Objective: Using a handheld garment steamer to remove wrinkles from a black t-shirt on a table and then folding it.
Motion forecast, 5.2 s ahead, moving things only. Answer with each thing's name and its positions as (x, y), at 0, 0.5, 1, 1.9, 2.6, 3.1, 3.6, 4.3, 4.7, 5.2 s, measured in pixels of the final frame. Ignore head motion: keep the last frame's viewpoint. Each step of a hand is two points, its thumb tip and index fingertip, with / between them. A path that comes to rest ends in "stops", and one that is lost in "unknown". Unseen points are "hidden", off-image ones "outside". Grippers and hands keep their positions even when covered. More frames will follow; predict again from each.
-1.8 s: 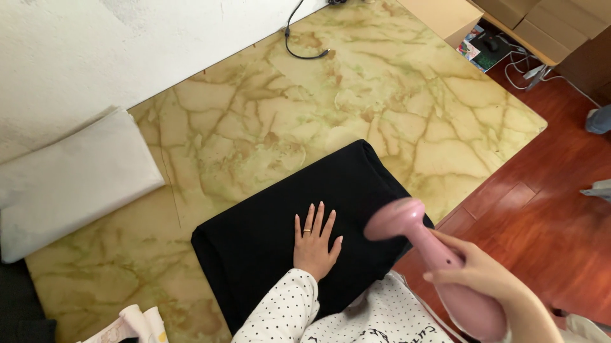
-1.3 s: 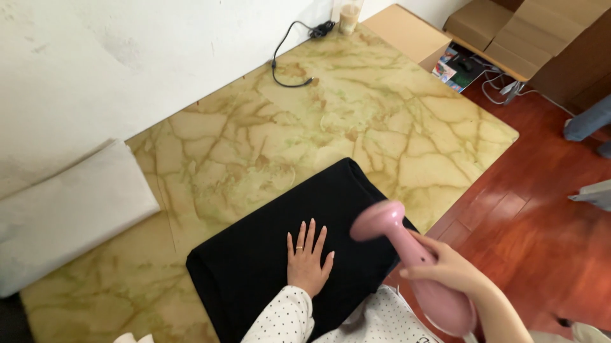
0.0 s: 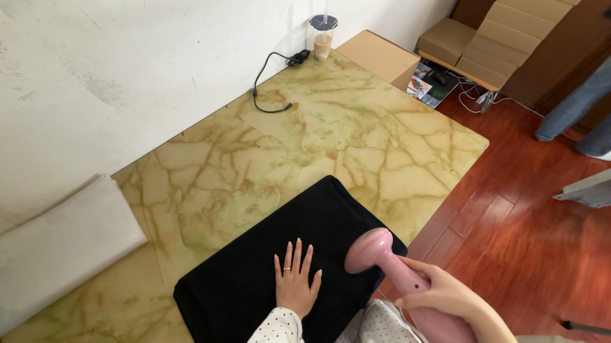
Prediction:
pink handheld garment steamer: (411, 285) (400, 284) (393, 275) (414, 293) (406, 286) (406, 286) (423, 291) (418, 190) (398, 167) (392, 163)
black t-shirt: (281, 268) (281, 268) (281, 268) (281, 268) (281, 268) (281, 268) (281, 268) (281, 268) (281, 268) (309, 270)
left hand: (321, 271)/(311, 245) (321, 272)/(310, 245) (321, 271)/(311, 245) (322, 273)/(312, 247) (322, 273)/(312, 247) (321, 273)/(312, 247) (321, 273)/(311, 247) (321, 272)/(313, 245) (290, 280)/(275, 261) (190, 323)/(174, 330)
right hand: (398, 302)/(385, 259) (387, 297)/(375, 254) (380, 287)/(376, 245) (403, 310)/(390, 265) (390, 299)/(383, 254) (391, 302)/(381, 257) (411, 308)/(400, 265) (405, 191)/(417, 168) (389, 177)/(399, 153) (337, 186)/(351, 169)

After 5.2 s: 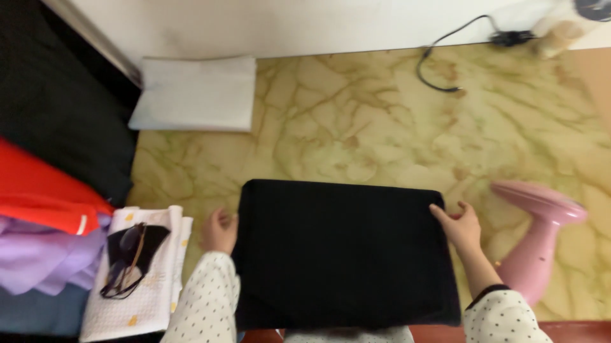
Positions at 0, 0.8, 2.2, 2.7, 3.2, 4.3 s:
black t-shirt: (344, 254) (337, 228) (340, 238) stops
left hand: (235, 213)/(223, 208) (241, 154)/(239, 153) (248, 258)/(245, 257) (242, 257)/(240, 254) (234, 252)/(232, 240) (275, 217)/(255, 193)
right hand: (431, 207)/(461, 203) (447, 150)/(453, 142) (445, 249)/(454, 240) (455, 251)/(461, 240) (456, 259)/(465, 242) (359, 216)/(378, 194)

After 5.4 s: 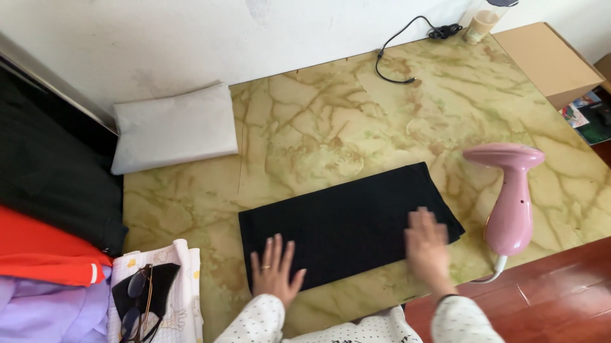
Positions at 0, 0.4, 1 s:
pink handheld garment steamer: (513, 195) (516, 195) (525, 201)
left hand: (303, 270)/(291, 242) (303, 270)/(293, 246) (364, 251)/(356, 234)
right hand: (409, 233)/(412, 213) (490, 233)/(539, 214) (505, 218)/(524, 215)

